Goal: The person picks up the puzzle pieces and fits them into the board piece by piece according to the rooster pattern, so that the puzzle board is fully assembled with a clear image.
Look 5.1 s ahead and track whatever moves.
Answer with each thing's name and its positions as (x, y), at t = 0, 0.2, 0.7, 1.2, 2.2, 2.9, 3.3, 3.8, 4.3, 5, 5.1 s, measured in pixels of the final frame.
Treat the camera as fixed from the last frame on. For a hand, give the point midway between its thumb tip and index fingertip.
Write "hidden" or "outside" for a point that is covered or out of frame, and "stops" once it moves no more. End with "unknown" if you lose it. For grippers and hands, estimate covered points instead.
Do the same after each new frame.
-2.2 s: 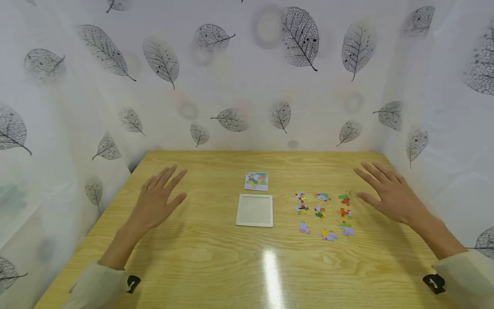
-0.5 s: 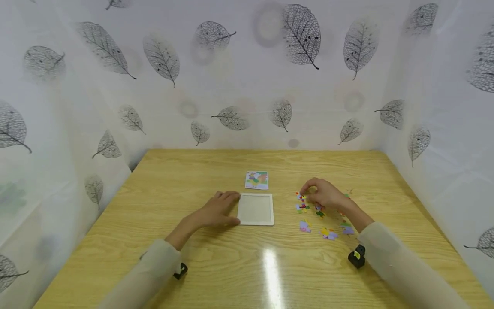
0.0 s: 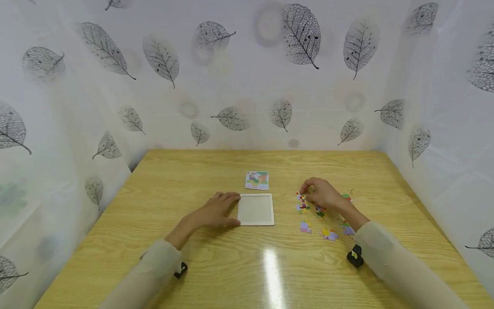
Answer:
purple puzzle piece with rooster head: (301, 196) (301, 196) (295, 196) (270, 199) (250, 204) (245, 201) stops
right hand: (304, 196) (304, 196) (297, 196) (273, 200) (252, 204) (246, 202) (258, 197) (289, 189) (310, 187) (322, 197) (322, 198)

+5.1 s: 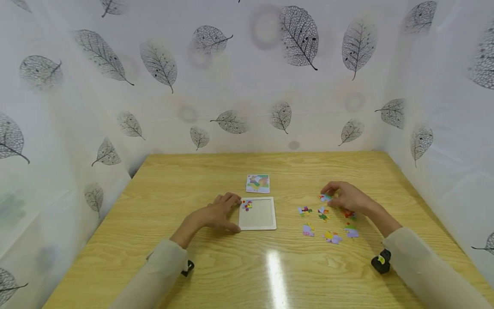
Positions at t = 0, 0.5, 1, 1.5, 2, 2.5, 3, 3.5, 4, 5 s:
blue and green puzzle piece: (326, 198) (325, 199) (313, 196) (295, 198) (278, 200) (263, 203) (256, 204) stops
right hand: (324, 200) (324, 200) (314, 197) (295, 200) (278, 201) (265, 205) (257, 206) (256, 206) (256, 206) (279, 194)

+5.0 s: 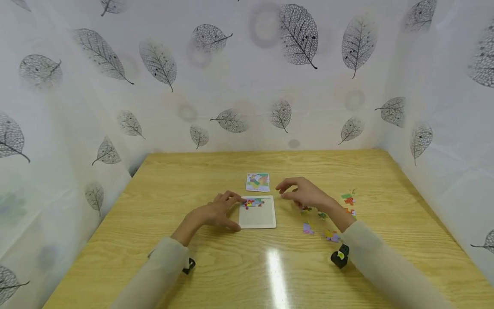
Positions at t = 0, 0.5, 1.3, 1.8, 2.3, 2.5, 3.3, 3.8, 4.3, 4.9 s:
red puzzle piece with green edge: (348, 199) (348, 199) (348, 199) (347, 198) (347, 197) (348, 199) (339, 193) (314, 189) (293, 193) (275, 201)
right hand: (279, 193) (309, 190) (347, 192) (347, 199) (348, 197) (350, 198) (339, 195) (315, 190) (295, 192) (276, 201)

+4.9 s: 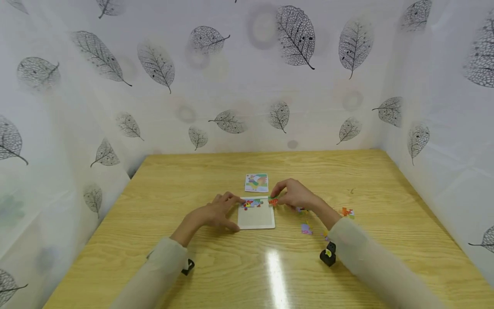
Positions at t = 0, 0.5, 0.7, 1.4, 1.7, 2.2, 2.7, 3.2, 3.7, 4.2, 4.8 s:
multicolored puzzle piece with rooster chest: (301, 209) (301, 209) (301, 209) (301, 209) (301, 209) (301, 209) (301, 209) (301, 209) (303, 209) (300, 209) (279, 204)
right hand: (274, 201) (267, 204) (266, 204) (266, 204) (266, 205) (270, 202) (289, 195) (303, 205) (303, 210) (302, 210) (279, 204)

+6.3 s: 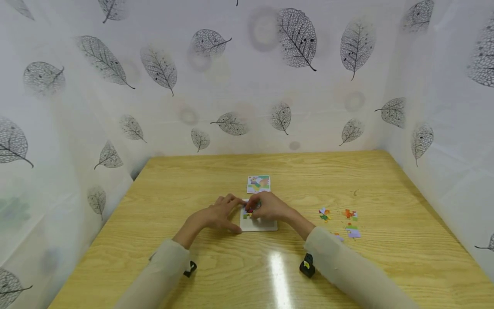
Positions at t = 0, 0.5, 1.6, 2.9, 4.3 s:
right hand: (250, 216) (249, 215) (253, 212) (317, 206) (321, 215)

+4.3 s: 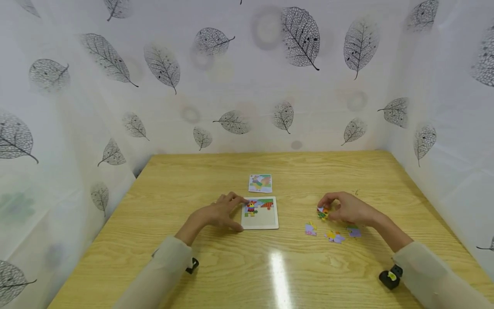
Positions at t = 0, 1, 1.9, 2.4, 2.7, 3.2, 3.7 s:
puzzle piece with green tail feathers: (323, 212) (288, 207) (262, 213) stops
right hand: (323, 214) (289, 207) (264, 214) (262, 213) (262, 213) (261, 211) (285, 198)

